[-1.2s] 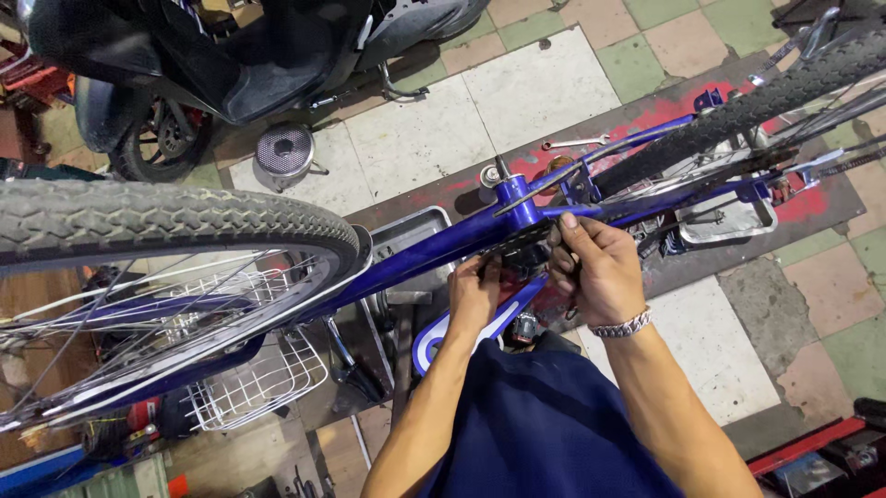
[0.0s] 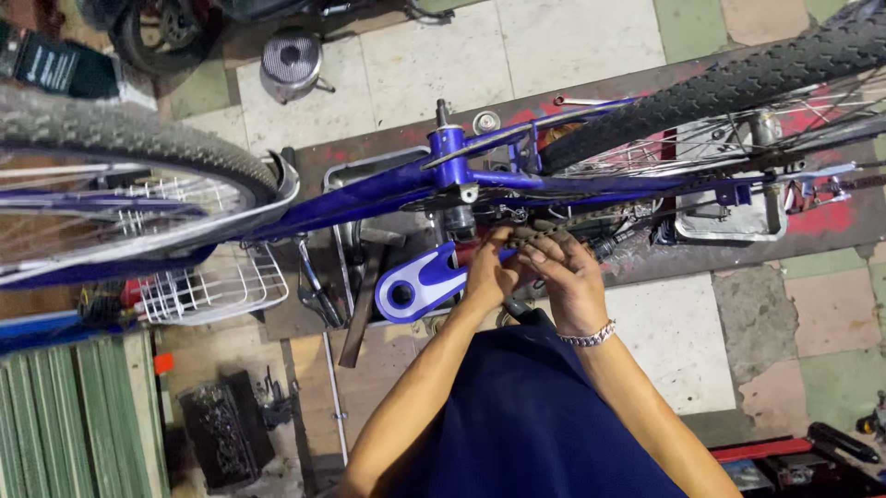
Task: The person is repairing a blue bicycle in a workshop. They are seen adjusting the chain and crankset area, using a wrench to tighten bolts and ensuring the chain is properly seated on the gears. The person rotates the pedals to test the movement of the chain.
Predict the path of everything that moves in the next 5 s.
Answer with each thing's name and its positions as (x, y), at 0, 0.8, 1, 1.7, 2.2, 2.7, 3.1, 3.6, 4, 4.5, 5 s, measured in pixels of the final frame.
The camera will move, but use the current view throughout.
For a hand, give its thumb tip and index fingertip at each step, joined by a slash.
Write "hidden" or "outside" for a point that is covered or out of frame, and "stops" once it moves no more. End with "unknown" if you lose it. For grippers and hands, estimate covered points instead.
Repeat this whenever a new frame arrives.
bicycle chain: (554, 230) (522, 241) (521, 240) (523, 198) (514, 192) (525, 185) (532, 189) (532, 185) (528, 182) (527, 179) (517, 178)
crank arm with chainring: (518, 235) (490, 248) (489, 243) (478, 222) (469, 216) (482, 210) (495, 214) (500, 212) (484, 210) (457, 204) (451, 208)
left hand: (518, 257)/(511, 229) (449, 262)/(447, 245) (444, 255)/(439, 237) (443, 233)/(434, 213) (441, 212)/(426, 192) (421, 216)/(405, 198) (423, 216)/(413, 201) (447, 213)/(431, 202) (444, 211)/(430, 198) (400, 237)/(422, 217) (394, 243)/(407, 218)
right hand: (541, 257)/(540, 224) (529, 248)/(529, 230) (533, 250)/(530, 232) (565, 196)/(561, 181) (541, 192)/(537, 179) (540, 194)/(544, 194) (552, 215)/(535, 237) (590, 210)/(612, 203) (484, 220)/(531, 190) (352, 248)/(337, 214) (360, 262)/(357, 225)

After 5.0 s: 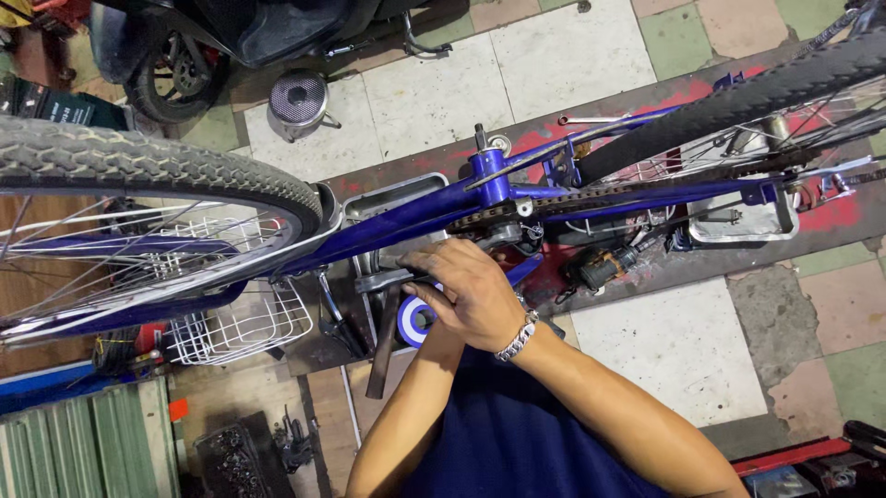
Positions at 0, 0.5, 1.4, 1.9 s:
crank arm with chainring: (487, 235) (493, 255) stops
left hand: (426, 272)/(437, 247) (450, 282)/(466, 283) (442, 347)/(435, 349) (424, 339)/(389, 349)
right hand: (408, 293)/(405, 259) (474, 338)/(466, 299) (515, 345)/(522, 337) (525, 339)/(540, 311)

